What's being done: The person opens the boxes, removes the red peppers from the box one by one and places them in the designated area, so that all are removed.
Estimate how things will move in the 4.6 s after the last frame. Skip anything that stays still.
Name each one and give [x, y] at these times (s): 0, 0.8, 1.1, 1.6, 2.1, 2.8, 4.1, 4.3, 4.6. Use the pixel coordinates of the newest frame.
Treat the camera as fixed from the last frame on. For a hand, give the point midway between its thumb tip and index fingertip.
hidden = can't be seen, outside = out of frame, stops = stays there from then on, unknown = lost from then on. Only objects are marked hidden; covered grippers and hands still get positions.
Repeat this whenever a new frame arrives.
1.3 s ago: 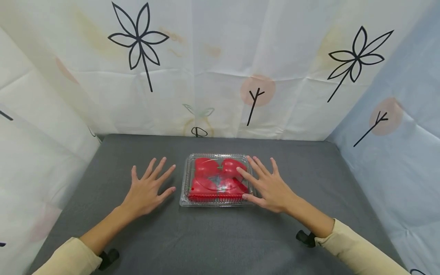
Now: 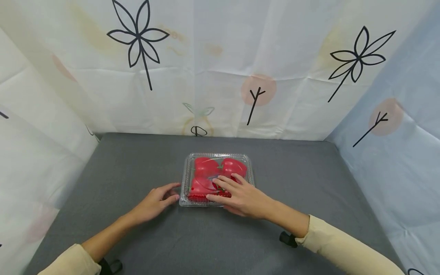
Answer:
right hand: [216, 205] [204, 208] [200, 208] [195, 208] [194, 207] stops

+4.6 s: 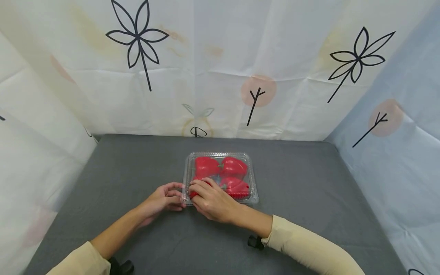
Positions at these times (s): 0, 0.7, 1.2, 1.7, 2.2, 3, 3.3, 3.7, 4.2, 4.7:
right hand: [192, 205] [200, 201] [221, 189] [241, 184] [245, 184] [248, 184] [248, 185] [250, 188] [250, 187] [249, 182]

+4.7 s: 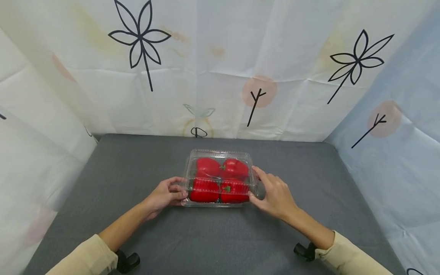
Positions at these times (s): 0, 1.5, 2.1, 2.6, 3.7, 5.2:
clear plastic clamshell box: [220, 181] [223, 189] [224, 191] stops
left hand: [185, 188] [187, 207] [186, 211] stops
right hand: [250, 182] [256, 136] [250, 143] [247, 155] [250, 160] [238, 209]

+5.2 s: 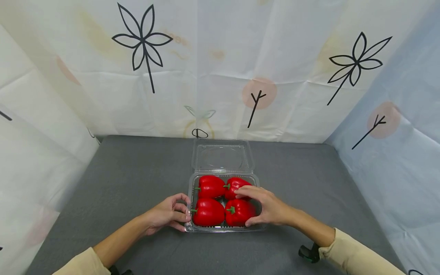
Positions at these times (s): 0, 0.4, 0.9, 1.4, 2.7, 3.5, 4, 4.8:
red bell pepper: [240, 212] [240, 212] [240, 212] [240, 212] [240, 210] [242, 206] [251, 190] [283, 158]
right hand: [239, 210] [238, 210] [238, 212] [240, 213] [242, 210] [245, 202] [253, 187] [288, 153]

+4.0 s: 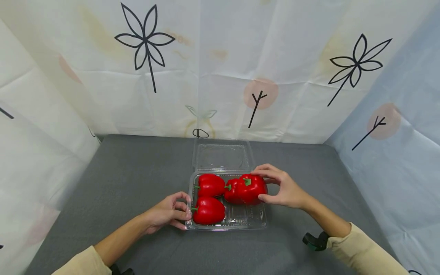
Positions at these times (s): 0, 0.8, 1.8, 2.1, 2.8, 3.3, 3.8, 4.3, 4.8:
red bell pepper: [252, 189] [284, 158] [296, 160] stops
right hand: [254, 186] [289, 153] [298, 152] [297, 153] [288, 153] [262, 161] [239, 183] [233, 195] [232, 195]

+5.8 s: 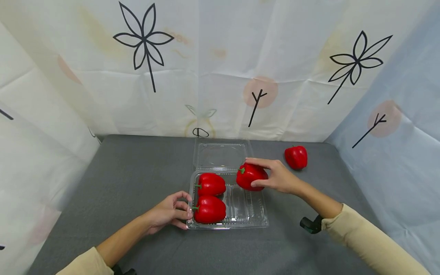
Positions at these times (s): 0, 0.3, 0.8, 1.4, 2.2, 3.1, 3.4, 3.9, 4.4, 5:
red bell pepper: [252, 177] [260, 169] [274, 160] stops
right hand: [248, 174] [257, 165] [272, 153] [276, 153] [273, 154] [227, 192] [217, 204] [212, 208] [208, 209] [207, 210]

